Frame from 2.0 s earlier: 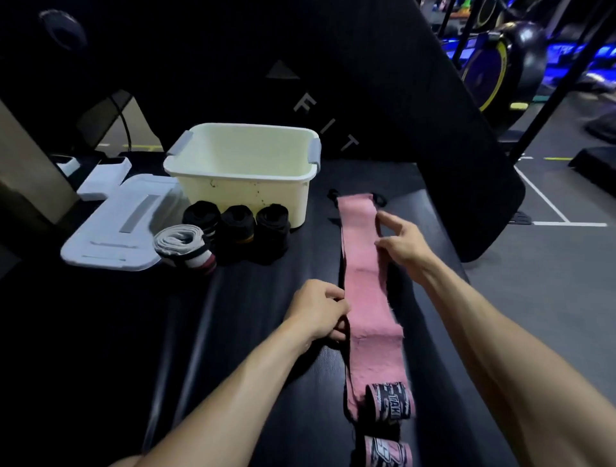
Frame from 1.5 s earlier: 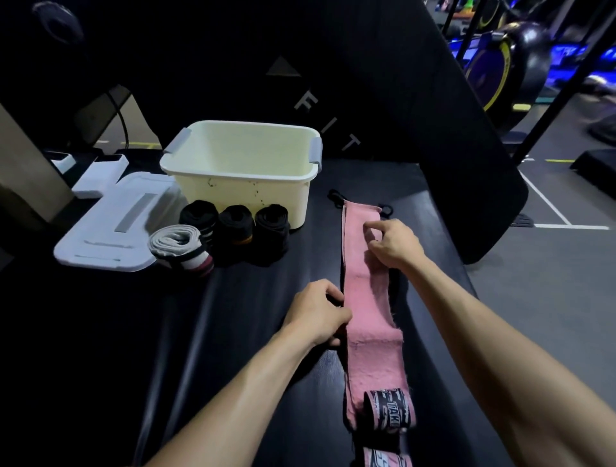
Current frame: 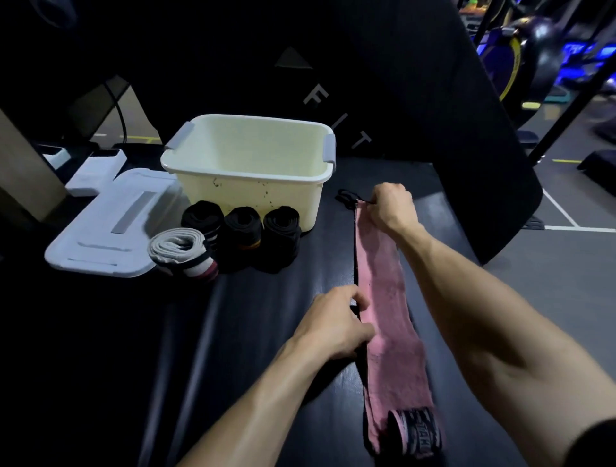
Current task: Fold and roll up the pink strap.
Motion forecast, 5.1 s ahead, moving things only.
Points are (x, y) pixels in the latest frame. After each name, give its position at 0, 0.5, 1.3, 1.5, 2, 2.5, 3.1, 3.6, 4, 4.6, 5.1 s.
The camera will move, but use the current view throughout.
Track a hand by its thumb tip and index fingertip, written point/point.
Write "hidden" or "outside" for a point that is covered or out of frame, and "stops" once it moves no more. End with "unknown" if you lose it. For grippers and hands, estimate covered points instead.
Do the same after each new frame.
pink wrist strap: (390, 318) (389, 327) (398, 366) (398, 367) (399, 372) (403, 382) (406, 392) (408, 400) (413, 404) (405, 364) (406, 364)
left hand: (366, 329)/(370, 310) (372, 342)/(372, 327) outside outside outside outside outside outside outside (424, 449)/(424, 384) (405, 416)/(419, 370)
right hand: (381, 211)/(380, 211) (403, 355)/(408, 349) outside outside outside outside outside outside outside outside outside

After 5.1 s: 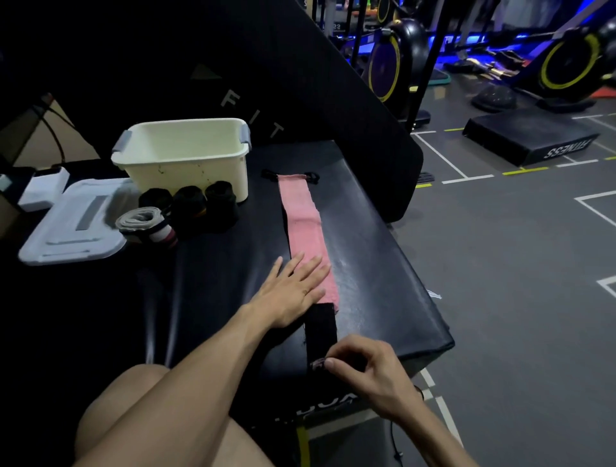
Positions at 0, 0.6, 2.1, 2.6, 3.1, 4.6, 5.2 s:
pink wrist strap: (310, 248) (309, 263) (307, 262) (307, 259) (307, 256) stops
left hand: (321, 287)/(328, 262) (318, 355)/(315, 355) (319, 363)/(317, 356) (325, 351)/(312, 357) (323, 357)/(316, 338) (324, 330)/(314, 326) (321, 324)/(317, 332)
right hand: (327, 361)/(328, 363) (325, 361)/(325, 366) (323, 360)/(332, 362) (324, 347)/(343, 351) (324, 349)/(339, 357) (323, 332)/(343, 329) (328, 337)/(334, 328)

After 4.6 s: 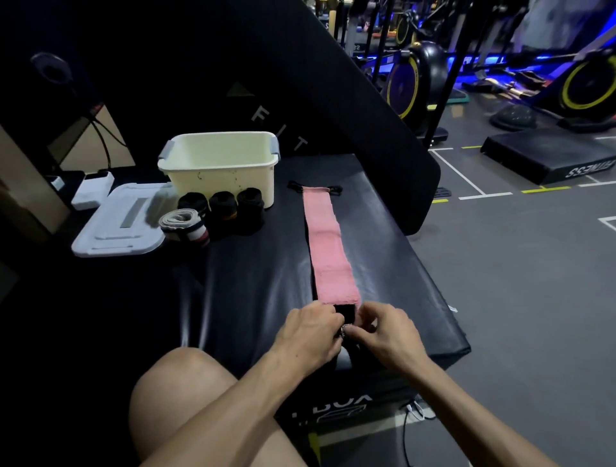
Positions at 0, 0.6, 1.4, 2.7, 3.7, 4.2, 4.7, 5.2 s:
left hand: (345, 327)/(336, 323) (343, 321)/(339, 328) (338, 303)/(329, 311) (327, 274)/(309, 253) (318, 244)/(308, 245) (320, 229)/(310, 235) (310, 235)/(308, 199) (319, 222)/(325, 220)
right hand: (344, 329)/(363, 327) (350, 333)/(354, 327) (341, 322)/(346, 321) (347, 320)/(345, 320) (348, 308)/(346, 320) stops

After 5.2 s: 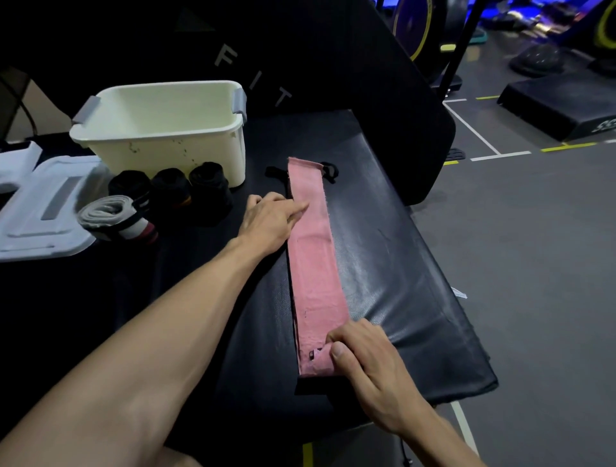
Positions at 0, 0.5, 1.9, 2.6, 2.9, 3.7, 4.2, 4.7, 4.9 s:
left hand: (302, 207)/(310, 203) (307, 211)/(302, 190) (308, 240)/(281, 217) (299, 228)/(291, 229) (303, 225)/(289, 223) (309, 225)/(311, 215) (316, 238)/(310, 224) (329, 264)/(324, 231) (326, 260)/(324, 229)
right hand: (336, 337)/(331, 351) (334, 338)/(331, 350) (334, 337)/(332, 351) (334, 337)/(334, 353) (334, 339)/(333, 353) (331, 340)/(331, 352) (330, 343)/(332, 358) (327, 342)/(335, 356) (314, 335)/(317, 326)

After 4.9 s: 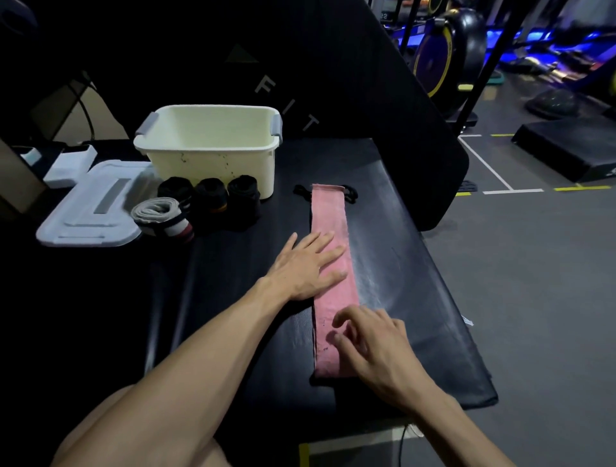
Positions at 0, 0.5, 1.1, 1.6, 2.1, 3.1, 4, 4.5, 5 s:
pink wrist strap: (335, 283) (335, 282) (334, 285) (331, 278) (332, 274) (333, 270) (332, 271) (332, 269) (331, 262)
left hand: (343, 270)/(342, 243) (343, 265)/(342, 242) (341, 268)/(336, 246) (339, 264)/(308, 230) (339, 261)/(313, 240) (327, 220)/(314, 224) (326, 222)/(329, 223) (346, 250)/(328, 222) (345, 246)/(328, 220)
right hand: (330, 335)/(333, 327) (330, 373)/(336, 347) (337, 371)/(342, 361) (332, 332)/(331, 335) (327, 322)/(326, 316) (333, 313)/(327, 317) (330, 312)/(330, 320) (344, 307)/(349, 321) (328, 334)/(341, 312)

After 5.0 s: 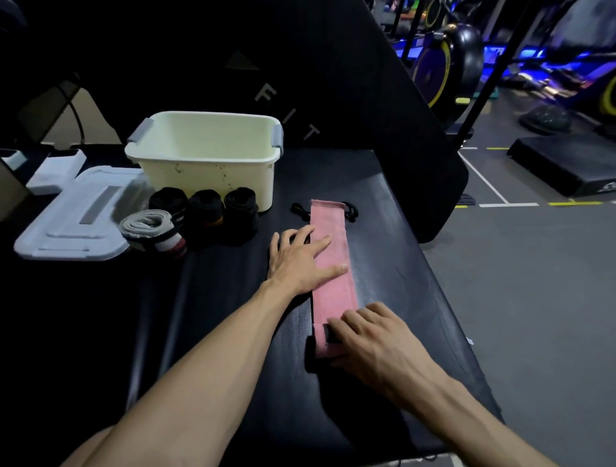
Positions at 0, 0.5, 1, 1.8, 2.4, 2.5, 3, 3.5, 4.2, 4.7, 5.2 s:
pink wrist strap: (333, 283) (330, 338) (327, 327) (323, 319) (324, 301) (325, 297) (322, 290) (324, 288) (327, 280) (328, 276) (324, 272)
left hand: (347, 265)/(329, 236) (346, 318)/(323, 286) (324, 300)/(326, 280) (325, 301)/(319, 272) (325, 301)/(303, 256) (324, 299)/(299, 255) (317, 296)/(307, 256) (318, 297)/(320, 286) (308, 286)/(315, 280) (304, 283)/(309, 278) (316, 284)/(300, 304)
right hand: (329, 363)/(344, 339) (329, 426)/(335, 396) (323, 392)/(309, 364) (316, 366)/(333, 366) (319, 360)/(316, 315) (324, 354)/(323, 317) (318, 325)/(320, 314) (317, 327)/(311, 314) (317, 306)/(324, 281) (313, 282)/(315, 272) (318, 273)/(328, 272)

